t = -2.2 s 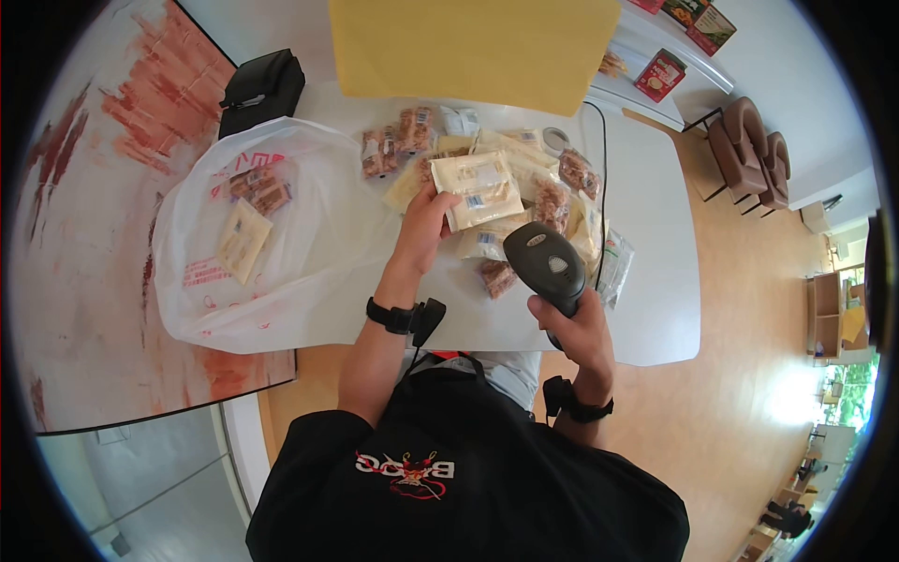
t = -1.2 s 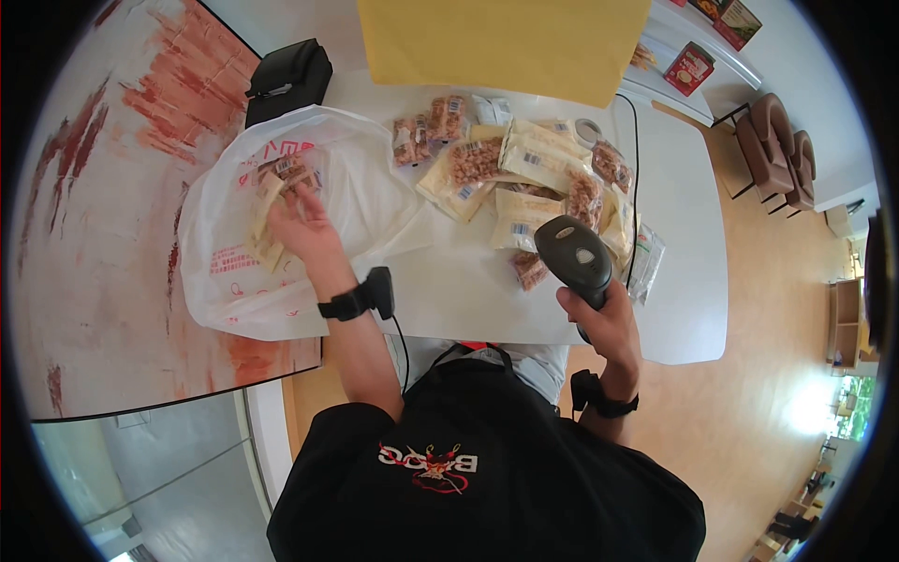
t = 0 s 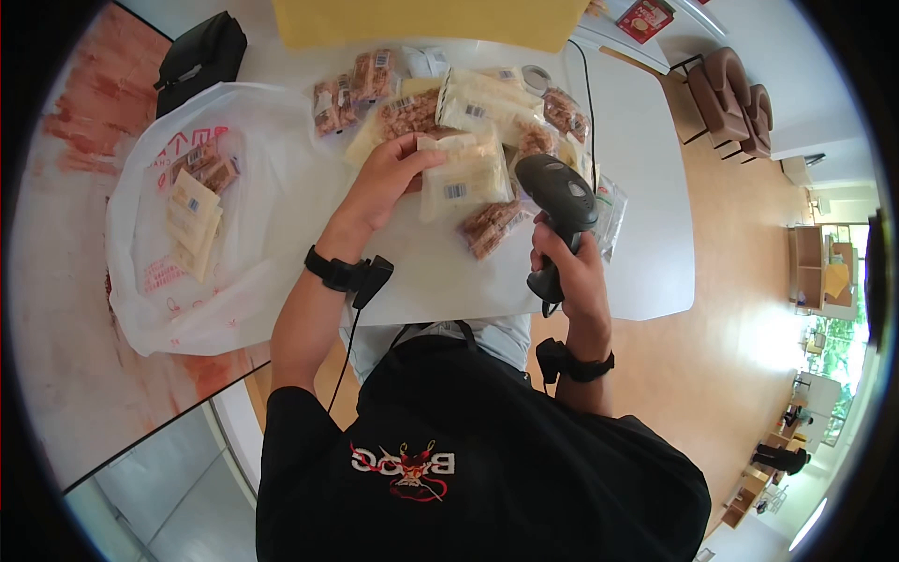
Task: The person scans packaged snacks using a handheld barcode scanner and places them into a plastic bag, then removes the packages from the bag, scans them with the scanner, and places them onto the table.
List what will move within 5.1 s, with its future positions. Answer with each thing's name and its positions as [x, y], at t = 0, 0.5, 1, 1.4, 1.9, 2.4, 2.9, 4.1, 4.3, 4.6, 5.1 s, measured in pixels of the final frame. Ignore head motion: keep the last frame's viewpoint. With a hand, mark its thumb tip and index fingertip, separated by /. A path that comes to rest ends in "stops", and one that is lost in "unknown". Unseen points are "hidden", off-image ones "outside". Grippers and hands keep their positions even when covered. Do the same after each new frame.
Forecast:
black handheld barcode scanner: [559, 201] [523, 220] [526, 214] [533, 221] [530, 222] [547, 225] [591, 207] [538, 210] stops
cream snack packet: [464, 174] [430, 139] [401, 131] [322, 124] [181, 174] [175, 186] stops
clear packet of brown snacks: [490, 226] [490, 226] [490, 226] [490, 226] [490, 226] [490, 226] [490, 226] [456, 164] [418, 144] [195, 213] [159, 268]
left hand: [440, 153]/[444, 148] [402, 125]/[414, 113] [371, 122]/[394, 110] [287, 144]/[298, 125] [171, 187]/[166, 172] [206, 196]/[200, 195] [438, 146]/[440, 146] [443, 148]/[464, 137] [396, 129]/[413, 125] [179, 222]/[181, 202] [268, 135]/[284, 122]
right hand: [539, 231]/[536, 222] [506, 261]/[505, 245] [506, 253]/[507, 237] [512, 259]/[513, 244] [509, 264]/[515, 258] [523, 268]/[529, 260] [562, 236]/[560, 223] [519, 248]/[521, 238] stops

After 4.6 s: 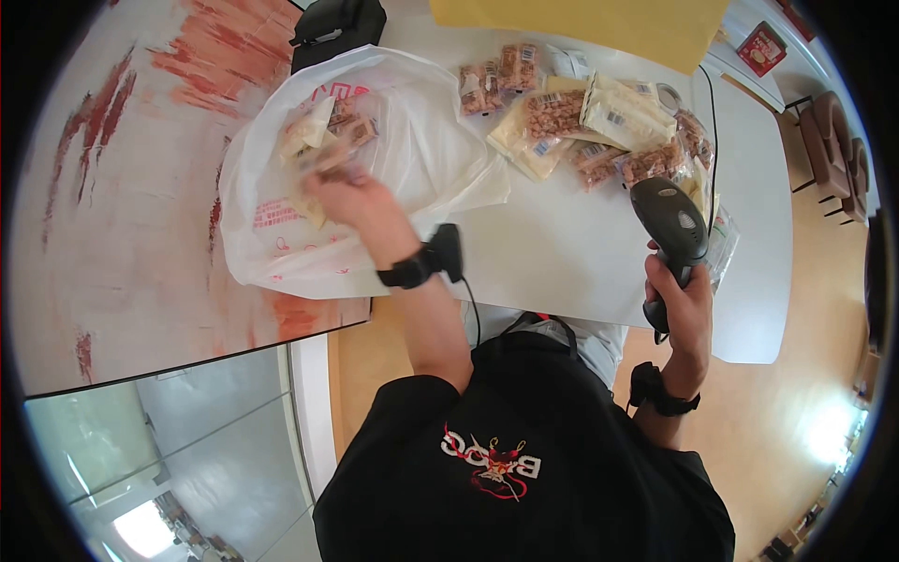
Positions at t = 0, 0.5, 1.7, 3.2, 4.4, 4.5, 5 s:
clear packet of brown snacks: [334, 159] [285, 202] [285, 202] hidden hidden hidden hidden
cream snack packet: [628, 114] [628, 114] [572, 138] [288, 192] stops
clear packet of brown snacks: [555, 114] [555, 114] hidden [573, 112] [589, 144] [568, 118] [354, 119]
left hand: [312, 166]/[317, 148] [422, 101]/[438, 93] [519, 137]/[530, 128] [566, 105]/[556, 85] [572, 127]/[582, 128] [546, 109]/[555, 107] [371, 103]/[353, 103]
right hand: [650, 259]/[652, 249] [650, 255]/[650, 245] [646, 264]/[646, 250] [661, 267]/[662, 263] [632, 268]/[635, 254] [635, 268]/[636, 255] [637, 274]/[638, 266]

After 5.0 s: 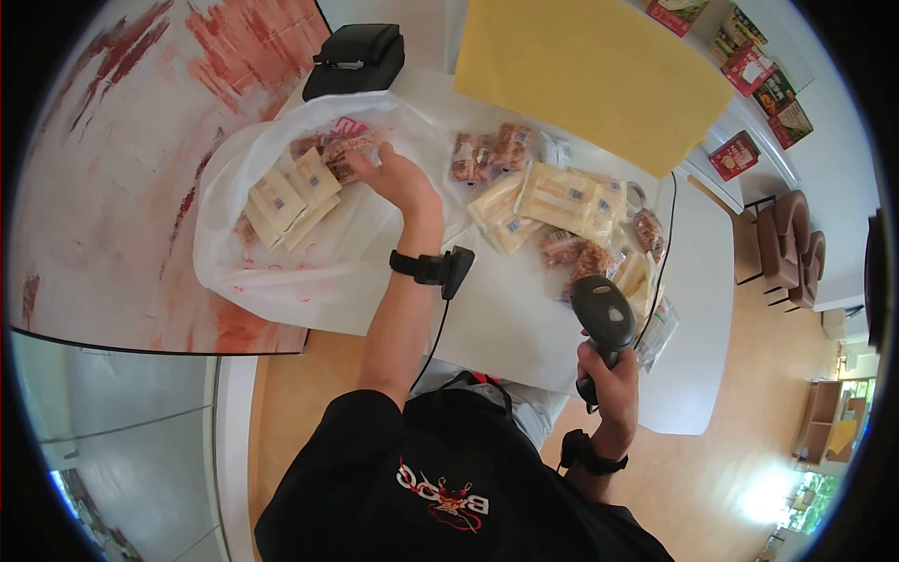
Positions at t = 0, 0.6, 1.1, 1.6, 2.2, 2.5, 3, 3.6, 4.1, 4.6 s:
black handheld barcode scanner: [605, 316] [626, 303] [622, 297] [618, 292] [612, 297] [609, 299] [611, 300] [607, 293] [596, 294] [607, 307]
cream snack packet: [558, 198] [572, 198] [572, 201] [574, 220] [411, 150] [306, 174] [310, 169] [310, 169] [310, 169] hidden
cream snack packet: [504, 216] [504, 216] [504, 216] [504, 216] [504, 216] [504, 216] [530, 218] [538, 192] [485, 168] [310, 166]
left hand: [377, 146]/[358, 140] [537, 203]/[520, 183] [543, 204]/[544, 205] [556, 210]/[553, 203] [398, 164]/[402, 162] [320, 175]/[327, 169] [516, 199]/[501, 187] [518, 179]/[514, 172] [468, 162]/[463, 157] [322, 164]/[322, 162]
right hand: [583, 348]/[584, 341] [602, 328]/[602, 319] unknown

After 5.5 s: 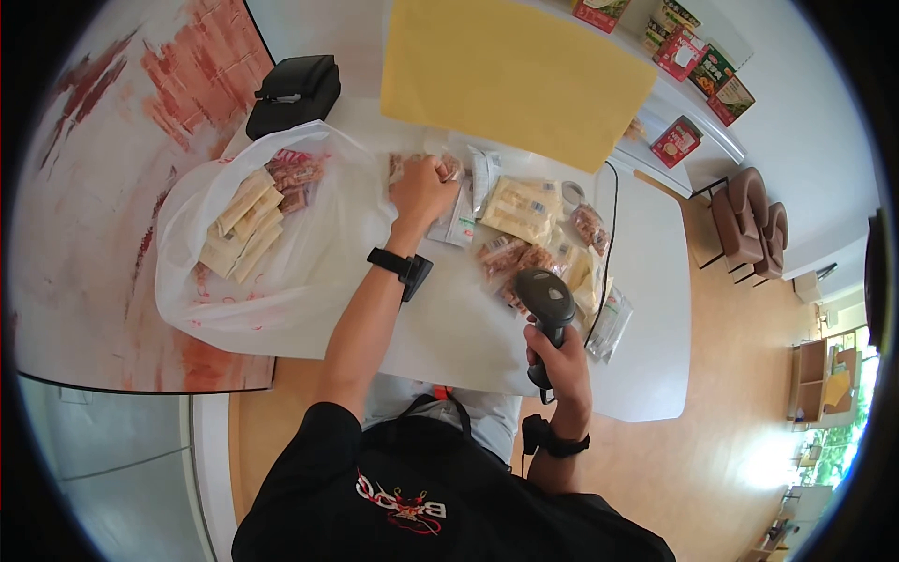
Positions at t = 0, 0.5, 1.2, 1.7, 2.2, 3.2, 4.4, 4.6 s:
clear packet of brown snacks: [445, 170] [470, 210] [375, 201] [254, 192] stops
silvery white snack sachet: [455, 219] [455, 219] [455, 219] [455, 219] [459, 195] [487, 234] [277, 266] [277, 266]
left hand: [451, 187]/[438, 182] [454, 210]/[457, 200] [372, 204]/[370, 198] [311, 186]/[292, 173] [475, 224]/[454, 194] [483, 243]/[491, 234] [383, 183]/[393, 177] [428, 163]/[417, 156]

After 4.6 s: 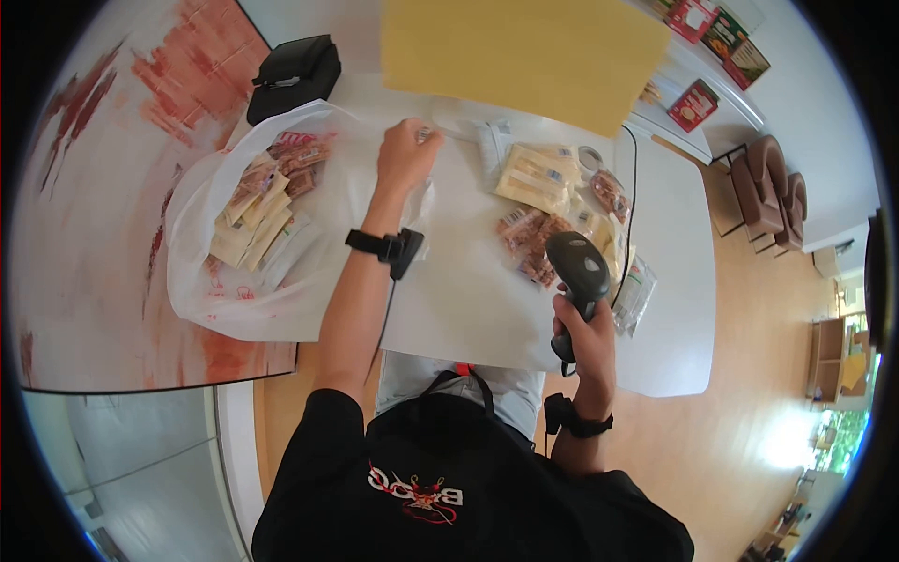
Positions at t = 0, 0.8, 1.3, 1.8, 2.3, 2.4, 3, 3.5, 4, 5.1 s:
clear packet of brown snacks: [420, 136] [498, 190] [507, 200] [512, 203] [511, 199] [509, 199] [483, 179] [331, 209] [353, 153] [361, 168]
left hand: [436, 134]/[425, 127] [489, 169]/[506, 171] [499, 175]/[520, 184] [505, 180]/[520, 188] [502, 178]/[520, 183] [501, 177]/[519, 184] [471, 162]/[490, 165] [315, 195]/[316, 186] [351, 161]/[342, 144] [518, 235]/[507, 229]
right hand: [558, 298]/[560, 297] [556, 289]/[556, 290] [571, 279]/[563, 266] [564, 284]/[565, 274] [556, 286]/[559, 277] [557, 288]/[559, 280] [551, 288]/[555, 287] [551, 289]/[552, 283] [550, 290]/[551, 288] [560, 282]/[560, 280]

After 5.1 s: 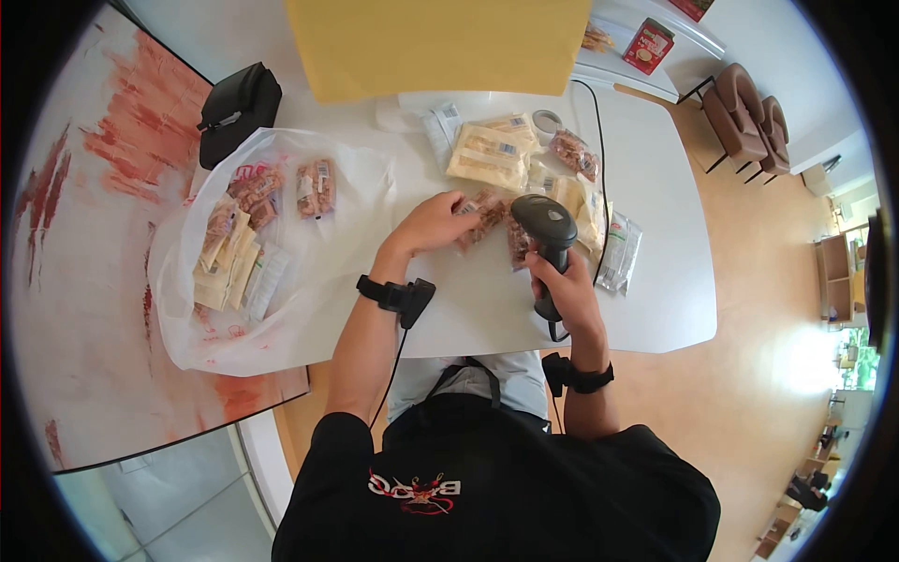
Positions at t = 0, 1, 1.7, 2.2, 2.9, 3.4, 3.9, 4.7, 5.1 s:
black handheld barcode scanner: [545, 232] [524, 241] [535, 242] [538, 245] [558, 231] [558, 236] [559, 239] [547, 236] [541, 236]
clear packet of brown snacks: [479, 219] [463, 217] [260, 207] [264, 229] stops
cream snack packet: [489, 156] [489, 156] [489, 156] [489, 189] [459, 181] [408, 172] [261, 201] stops
clear packet of brown snacks: [520, 244] [520, 244] [520, 244] [520, 244] [520, 244] [520, 244] [520, 244] [504, 235] [475, 205]
left hand: [480, 218]/[471, 214] [475, 228]/[480, 211] [314, 180]/[284, 169] [477, 189]/[456, 182] [442, 176]/[454, 172] [379, 174]/[387, 162] [325, 177]/[336, 168] [505, 212]/[513, 206] [493, 206]/[492, 186]
right hand: [531, 258]/[532, 255] [510, 278]/[514, 274] [526, 276]/[528, 271] [526, 275]/[532, 274] [538, 267]/[541, 256] [540, 271]/[543, 260] [543, 275]/[544, 266] [534, 263]/[536, 256] [525, 272]/[525, 255]

